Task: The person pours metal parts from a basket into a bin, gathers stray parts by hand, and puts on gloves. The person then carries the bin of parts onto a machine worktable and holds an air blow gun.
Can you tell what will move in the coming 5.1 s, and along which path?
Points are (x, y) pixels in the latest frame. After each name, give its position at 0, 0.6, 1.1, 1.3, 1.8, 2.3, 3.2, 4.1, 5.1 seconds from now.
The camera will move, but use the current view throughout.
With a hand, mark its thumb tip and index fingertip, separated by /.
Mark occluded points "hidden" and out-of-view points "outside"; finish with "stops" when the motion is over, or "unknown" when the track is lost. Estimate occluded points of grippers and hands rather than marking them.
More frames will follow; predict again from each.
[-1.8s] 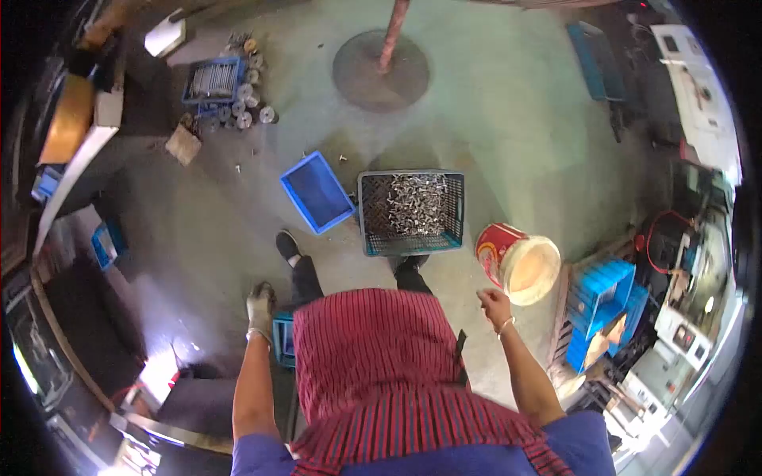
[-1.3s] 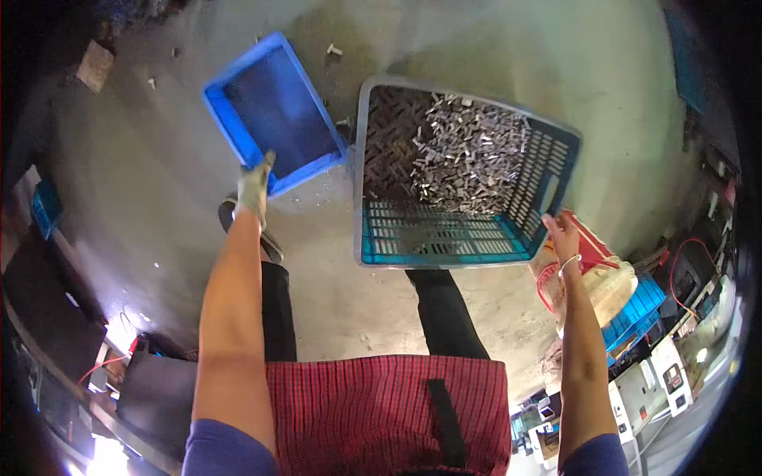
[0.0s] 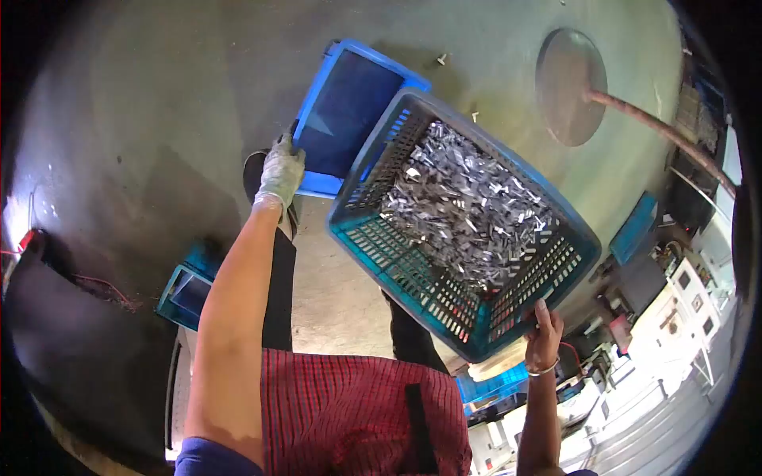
dark teal perforated basket: (462, 224) (353, 180) (285, 174) (274, 158) (240, 134) (368, 157) (376, 185) (338, 191) (368, 128)
small blue plastic bin: (351, 117) (351, 117) (350, 123) (353, 118) (359, 109) (364, 101) (356, 130) stops
pile of small metal parts: (467, 208) (380, 162) (345, 158) (338, 154) (309, 137) (366, 151) (363, 159) (334, 163) (339, 145)
left hand: (299, 149)/(290, 126) (300, 155)/(296, 128) (307, 158)/(300, 138) (311, 157)/(303, 137) (329, 162)/(307, 133) (327, 170)/(320, 136) (310, 186)/(320, 188) (300, 187)/(318, 186) (370, 214)/(396, 202)
right hand: (540, 305)/(535, 312) (523, 290)/(497, 304) (483, 267)/(462, 285) (472, 253)/(454, 273) (456, 227)/(441, 261) (443, 164)/(435, 229) (391, 150)/(386, 199) (318, 106)/(331, 156) outside/(276, 31)

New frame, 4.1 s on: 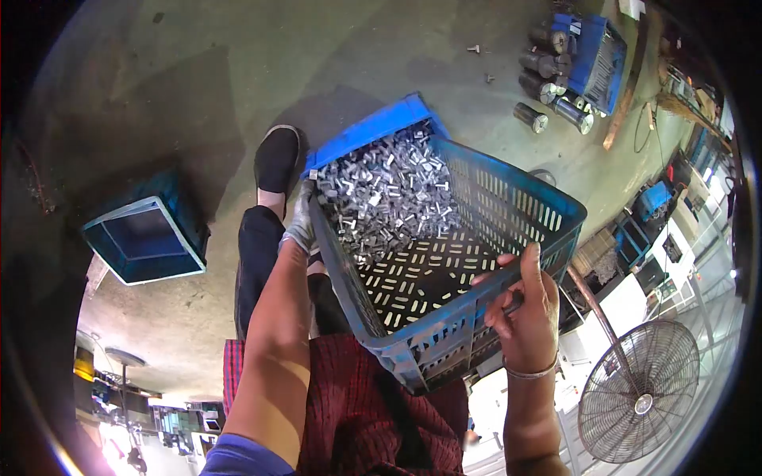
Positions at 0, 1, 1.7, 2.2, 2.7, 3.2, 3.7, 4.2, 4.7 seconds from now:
dark teal perforated basket: (438, 256) (489, 217) (480, 246) (479, 222) (468, 234) (458, 253) (476, 209) (483, 235) (482, 264)
pile of small metal parts: (387, 193) (406, 165) (399, 158) (398, 159) (396, 157) (395, 158) (404, 155) (399, 155) (389, 154)
left hand: (308, 176)/(323, 185) (360, 239)/(387, 239) (362, 254)/(383, 251) (363, 258)/(390, 261) (365, 255)/(377, 253) (363, 228)/(363, 232) (385, 219)/(389, 239) (395, 225)/(400, 242) (390, 235)/(393, 253)
right hand: (543, 246)/(504, 263) (595, 141)/(577, 186) (570, 249)/(549, 288) (517, 124)/(520, 175) (491, 196)/(475, 261) (455, 232)/(469, 288) (419, 124)/(449, 200) (490, 223)/(495, 260) (547, 273)/(537, 311)

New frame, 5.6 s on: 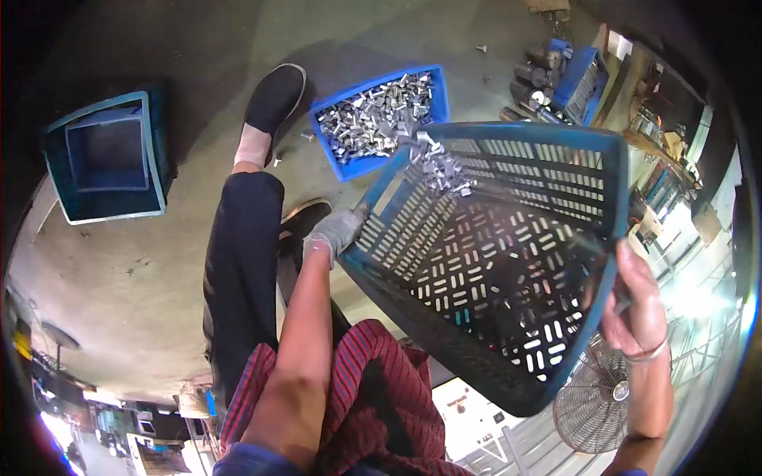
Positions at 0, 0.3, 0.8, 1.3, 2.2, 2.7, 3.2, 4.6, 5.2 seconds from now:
dark teal perforated basket: (494, 250) (483, 259) (488, 275) (517, 49) outside stops
small T-shaped metal part: hidden (456, 144) (456, 144) (456, 144) (456, 144) (455, 145) (489, 119) hidden hidden
small T-shaped metal part: (482, 49) (482, 49) (482, 49) (482, 49) (482, 49) (482, 49) (482, 49) (483, 49) (475, 84)
left hand: (369, 207)/(357, 225) (376, 219)/(363, 235) (386, 227)/(365, 237) (456, 39)/(443, 30) (442, 189)/(420, 193) (438, 198)/(425, 203) (455, 190)/(441, 196) (468, 164)/(460, 176) (455, 178)/(447, 189)
right hand: (631, 234)/(610, 279) (610, 231)/(592, 265) (609, 263)/(590, 293) (639, 250)/(629, 247) (430, 181)/(428, 189) (451, 143)/(456, 141) (495, 115)/(492, 112) (496, 51)/(494, 49) (479, 85)/(478, 81)

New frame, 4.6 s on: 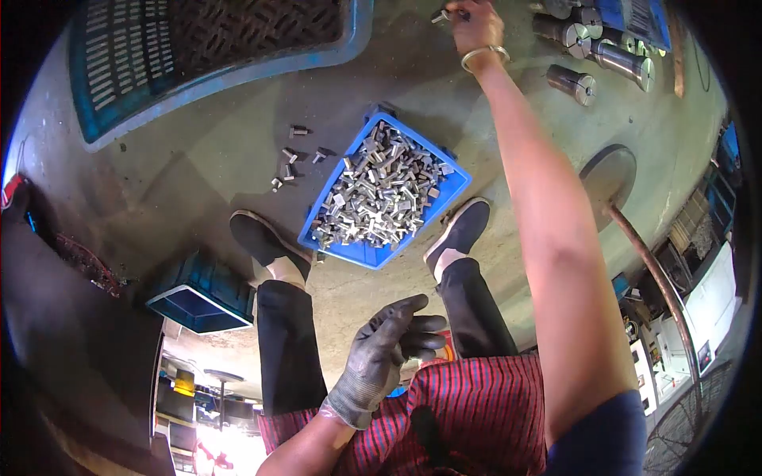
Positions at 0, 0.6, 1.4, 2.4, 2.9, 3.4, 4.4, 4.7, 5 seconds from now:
small T-shaped metal part: (441, 17) (455, 86) hidden hidden hidden hidden hidden hidden hidden
left hand: (400, 312)/(424, 301) (402, 319)/(423, 308) (399, 318)/(415, 310) (253, 313)/(266, 296) (269, 312)/(285, 296) (296, 313)/(314, 300) (294, 309)/(314, 298) (281, 310)/(300, 298) (299, 310)/(317, 300)
right hand: (455, 8)/(450, 6) (458, 88)/(451, 84) (440, 223)/(441, 220) (323, 261)/(325, 265) (313, 285)/(312, 282) (307, 162)/(298, 152) (271, 193)/(266, 170) (285, 194)/(269, 186) (281, 195)/(265, 187)

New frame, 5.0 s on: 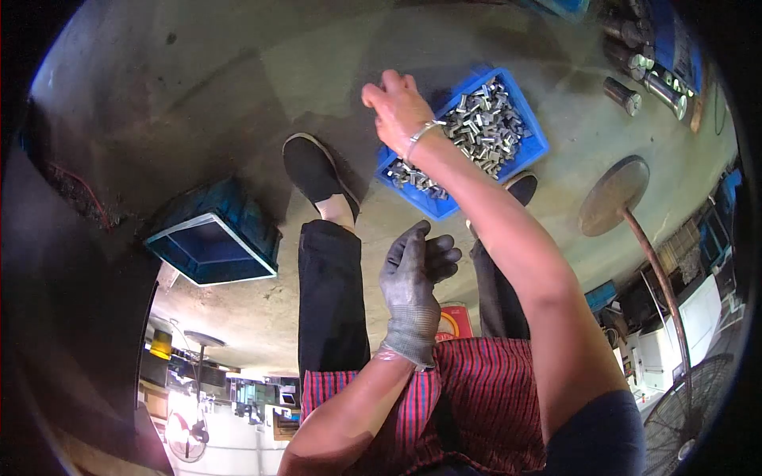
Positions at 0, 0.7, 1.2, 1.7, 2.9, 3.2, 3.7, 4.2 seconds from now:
left hand: (416, 234)/(426, 228) (421, 236)/(432, 228) (408, 232)/(420, 223) (387, 257)/(400, 238) (384, 272)/(406, 257) (391, 271)/(411, 256) (411, 272)/(426, 259) (412, 267)/(428, 257)
right hand: (385, 114)/(371, 100) (427, 109)/(413, 107) (384, 104)/(383, 98) (558, 397)/(557, 367) (397, 91)/(391, 83) (397, 96)/(392, 86) (389, 96)/(386, 86) (441, 179)/(443, 166)

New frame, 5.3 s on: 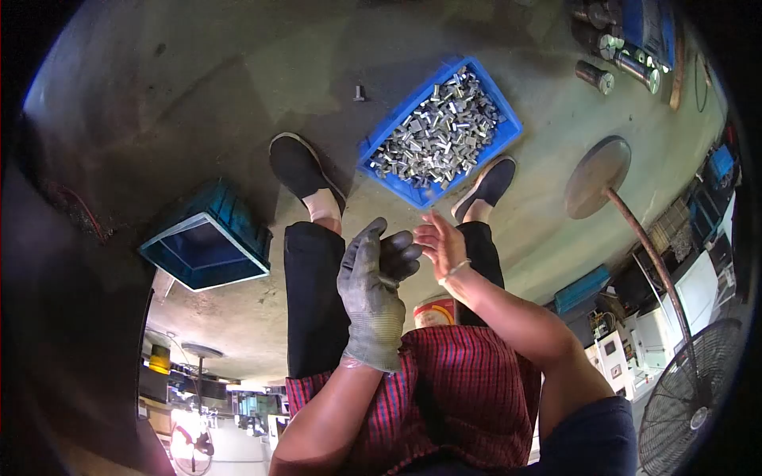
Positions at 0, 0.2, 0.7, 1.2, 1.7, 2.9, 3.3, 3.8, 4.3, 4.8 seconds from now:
left hand: (367, 238)/(381, 227) (358, 238)/(374, 226) (350, 234)/(366, 219) (126, 430)/(140, 418) unknown
right hand: (427, 218)/(420, 225) (376, 178)/(376, 170) (385, 123)/(381, 112) outside outside outside outside outside outside outside

